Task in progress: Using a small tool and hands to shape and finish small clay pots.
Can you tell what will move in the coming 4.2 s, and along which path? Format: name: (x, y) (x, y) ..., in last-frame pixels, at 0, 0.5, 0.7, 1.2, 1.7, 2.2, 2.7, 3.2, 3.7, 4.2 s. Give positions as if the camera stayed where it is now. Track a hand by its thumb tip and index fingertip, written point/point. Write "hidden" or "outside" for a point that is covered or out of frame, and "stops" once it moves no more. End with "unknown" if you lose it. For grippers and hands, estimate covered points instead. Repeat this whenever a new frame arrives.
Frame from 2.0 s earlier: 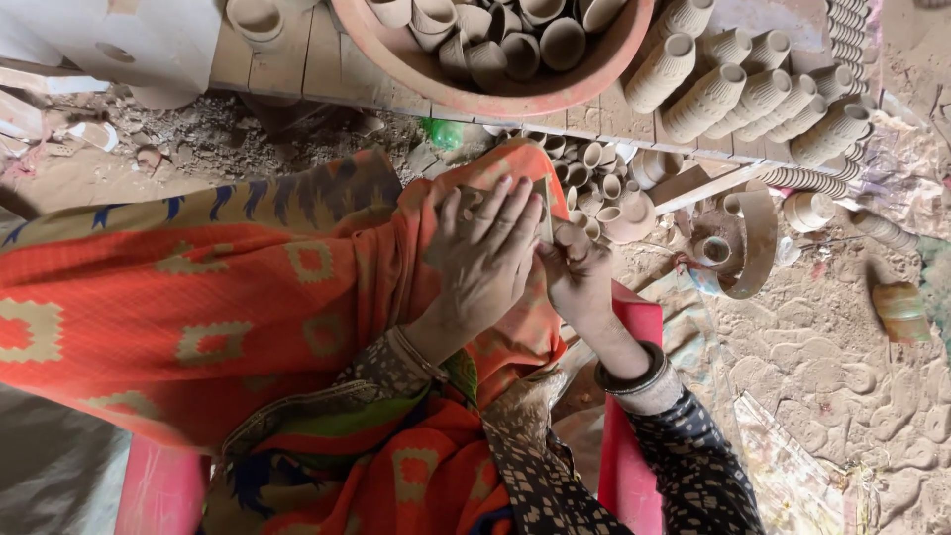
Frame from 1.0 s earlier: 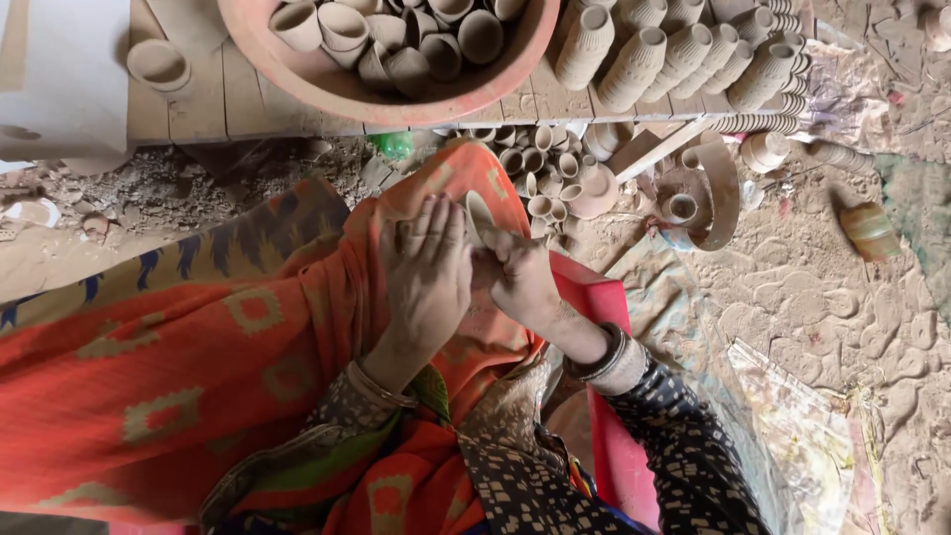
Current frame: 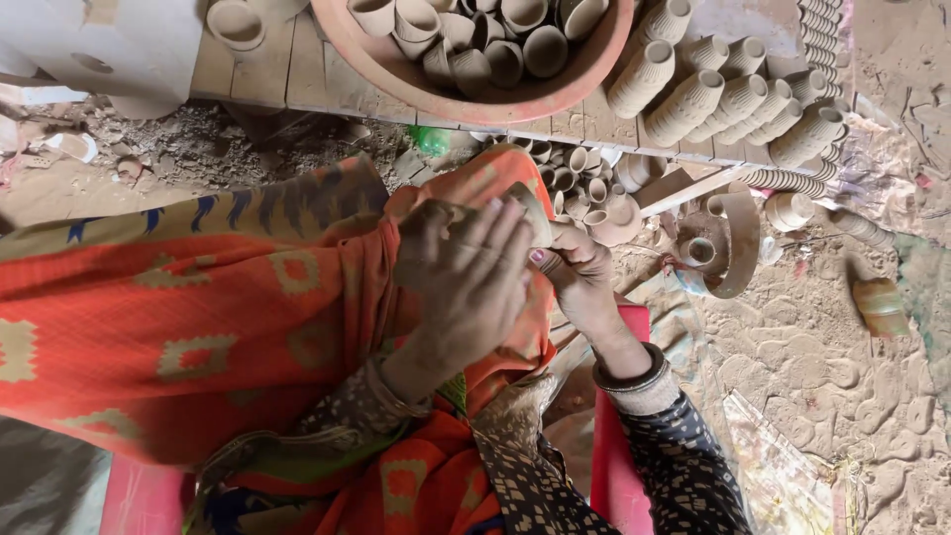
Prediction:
small ribbed clay cup: (526, 214) (511, 226) (507, 236) (515, 225) (526, 243) (509, 255) (493, 245) (502, 260) (509, 246) (500, 235)
worn piece of sandpaper: (431, 238) (465, 218) (478, 257) (457, 198) (421, 251) (441, 236) (459, 199) (448, 227) (450, 234) (432, 207)
left hand: (521, 266)/(517, 214) (498, 227)/(492, 199) (479, 214)/(499, 198) (464, 236)/(468, 181) (529, 269)/(518, 221) (503, 246)/(497, 207) (464, 210)/(471, 184) (505, 259)/(501, 213) (510, 273)/(503, 223) (425, 227)/(433, 190)
right hand: (535, 256)/(531, 236) (527, 263)/(542, 265) (520, 271)/(514, 243) (527, 266)/(526, 245) (524, 261)/(517, 240) (513, 270)/(505, 244) (506, 276)/(495, 258) (498, 278)/(495, 257) (509, 279)/(499, 254) (504, 270)/(501, 245)

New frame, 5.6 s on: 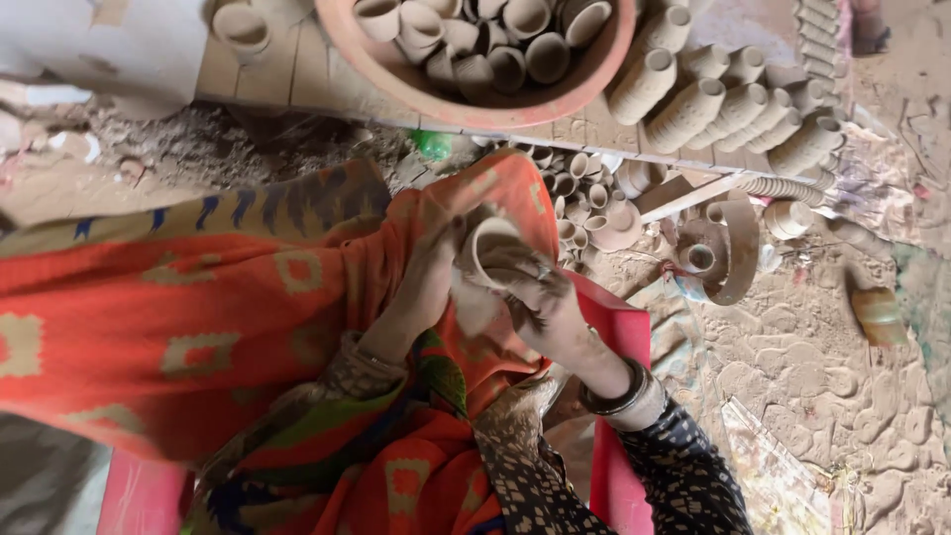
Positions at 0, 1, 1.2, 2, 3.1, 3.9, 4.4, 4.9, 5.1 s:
small ribbed clay cup: (493, 253) (495, 256) (497, 256) (492, 255) (495, 246) (509, 234) (506, 236) (508, 237) (490, 258)
worn piece of sandpaper: (473, 290) (483, 292) (482, 293) (479, 294) (479, 288) (488, 288) (484, 269) (486, 270) (460, 244)
left hand: (463, 218)/(488, 205) (455, 212)/(494, 193) (455, 211)/(493, 198) (455, 219)/(489, 202) (452, 224)/(480, 216) (465, 240)/(480, 186) (463, 243)/(488, 215) (462, 247)/(484, 222) (435, 218)/(485, 186)
right hand: (511, 290)/(488, 271) (502, 277)/(516, 242) (504, 273)/(516, 241) (496, 275)/(498, 254) (501, 279)/(485, 262) (510, 264)/(507, 249) (503, 273)/(512, 275) (512, 270)/(518, 273) (491, 294)/(487, 286)

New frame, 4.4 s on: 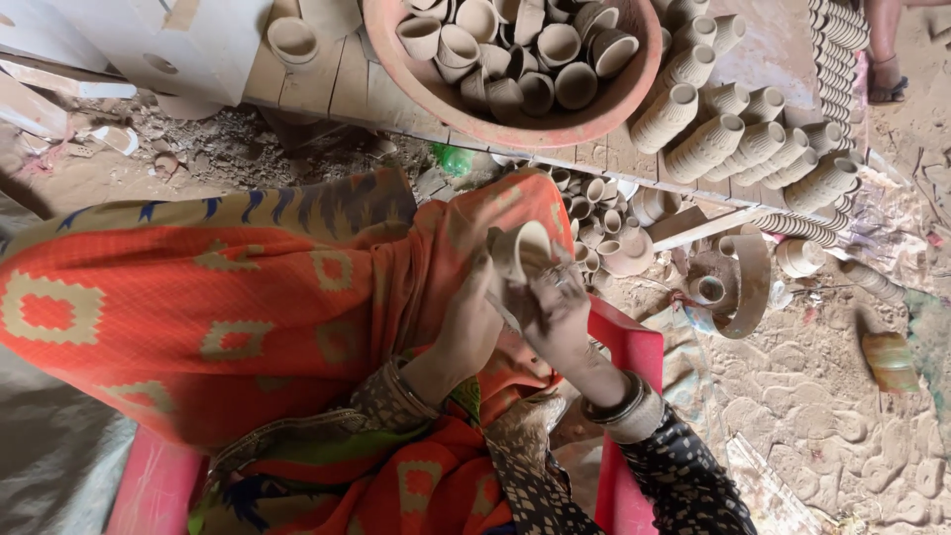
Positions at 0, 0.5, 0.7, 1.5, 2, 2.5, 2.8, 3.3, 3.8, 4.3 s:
small ribbed clay cup: (523, 253) (525, 253) (507, 272) (519, 251) (514, 253) (516, 257) (480, 299) (511, 279) (554, 242) (546, 265)
worn piece of sandpaper: (501, 282) (502, 284) (481, 255) (504, 297) (499, 298) (500, 300) (465, 248) (454, 241) (453, 252) (500, 247)
left hand: (482, 256)/(507, 231) (481, 260)/(503, 237) (460, 229)/(508, 202) (482, 267)/(508, 250) (477, 266)/(506, 250) (453, 254)/(479, 231) (426, 239)/(474, 240) (417, 219)/(456, 209) (425, 257)/(455, 227) (490, 284)/(505, 229)
right hand: (518, 287)/(526, 290) (527, 285)/(532, 288) (506, 307)/(503, 299) (521, 280)/(520, 276) (518, 288)/(518, 285) (519, 291)/(519, 282) (484, 340)/(472, 321) (540, 299)/(529, 281) (596, 248)/(574, 226) (597, 240)/(565, 233)

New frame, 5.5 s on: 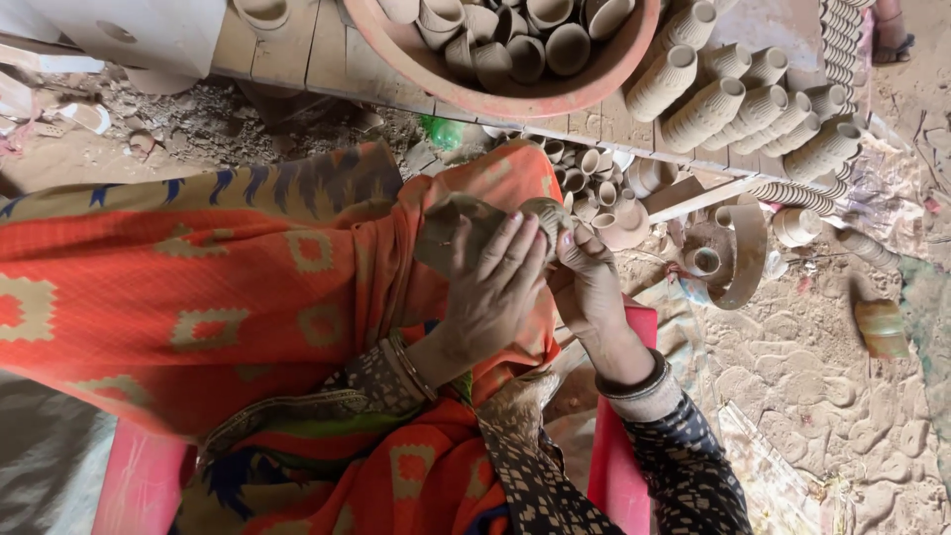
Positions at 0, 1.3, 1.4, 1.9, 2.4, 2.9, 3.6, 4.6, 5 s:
small ribbed clay cup: (544, 226) (530, 233) (529, 232) (523, 236) (542, 226) (541, 227) (540, 232) (551, 227) (522, 236)
worn piece of sandpaper: (452, 233) (489, 217) (494, 217) (489, 222) (459, 217) (452, 220) (451, 235) (469, 235) (480, 236)
left hand: (548, 279)/(542, 232) (482, 246)/(499, 203) (485, 250)/(500, 206) (494, 255)/(491, 202) (518, 272)/(515, 222) (529, 266)/(530, 223) (538, 286)/(534, 240) (562, 302)/(567, 251) (458, 207)/(495, 185)
right hand: (566, 234)/(553, 222) (557, 249)/(544, 225) (541, 263)/(539, 225) (544, 259)/(539, 230) (537, 261)/(542, 243) (544, 253)/(543, 236) (546, 258)/(543, 243) (554, 262)/(553, 235) (556, 252)/(556, 232)

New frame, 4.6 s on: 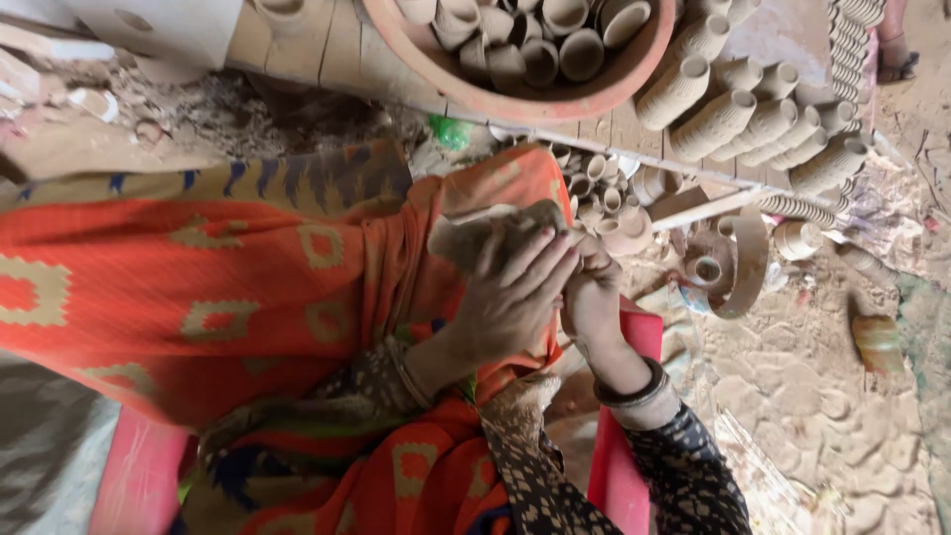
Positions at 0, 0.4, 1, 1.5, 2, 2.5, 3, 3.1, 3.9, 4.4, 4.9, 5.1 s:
small ribbed clay cup: (556, 230) (527, 238) (525, 261) (524, 258) (523, 255) (522, 258) (520, 277) (518, 280) (502, 306) (484, 281) (488, 281) (548, 249)
worn piece of sandpaper: (475, 235) (486, 237) (451, 229) (478, 232) (473, 216) (497, 223) (464, 226) (469, 240) (502, 259) (484, 330) (475, 241) (447, 249)
left hand: (567, 304)/(572, 253) (466, 207)/(503, 187) (521, 234)/(527, 190) (542, 265)/(542, 227) (452, 207)/(475, 187) (486, 239)/(502, 202) (512, 257)/(514, 210) (541, 301)/(543, 250) (469, 249)/(510, 248) (445, 256)/(478, 252) (459, 248)/(478, 230) (427, 232)/(450, 212)
right hand: (558, 265)/(558, 239) (561, 254)/(561, 235) (517, 286)/(519, 272) (535, 282)/(525, 274) (543, 276)/(542, 256) (532, 294)/(529, 274) (521, 294)/(514, 271) (534, 291)/(523, 284) (494, 347)/(498, 319) (493, 292)/(508, 253) (478, 311)/(489, 259) (526, 271)/(563, 225)

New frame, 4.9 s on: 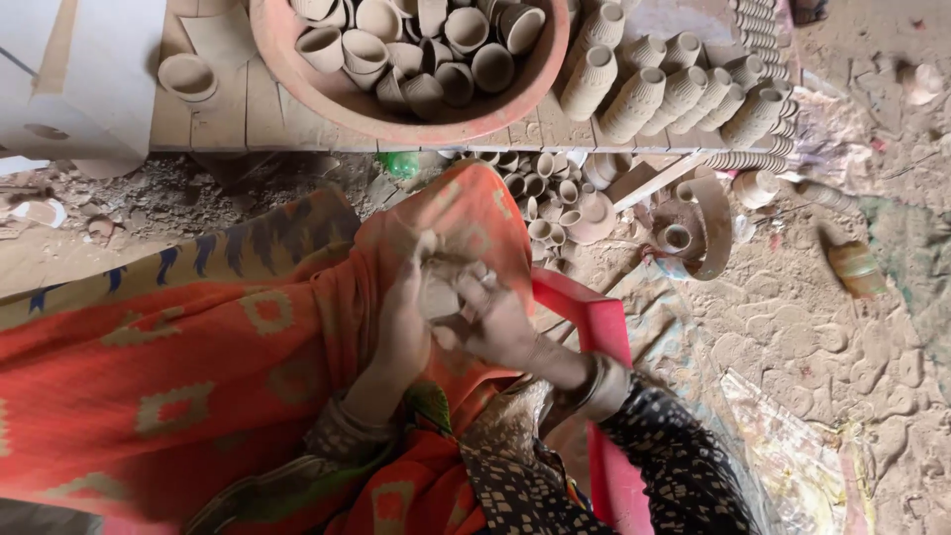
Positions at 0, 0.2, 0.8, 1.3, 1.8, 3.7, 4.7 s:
small ribbed clay cup: (441, 290) (488, 247) (504, 233) (535, 207) (633, 184) (621, 52) hidden
worn piece of sandpaper: (425, 253) (399, 267) (90, 133) (259, 207) (332, 240) hidden outside
left hand: (409, 264)/(427, 241) (374, 256)/(395, 230) (49, 218)/(97, 120) (291, 43)/outside (335, 196)/(358, 167) unknown
right hand: (440, 321)/(435, 269) (474, 272)/(495, 220) (490, 262)/(501, 211) (567, 200)/(533, 196) (680, 181)/(641, 161) (613, 56)/(619, 44) unknown

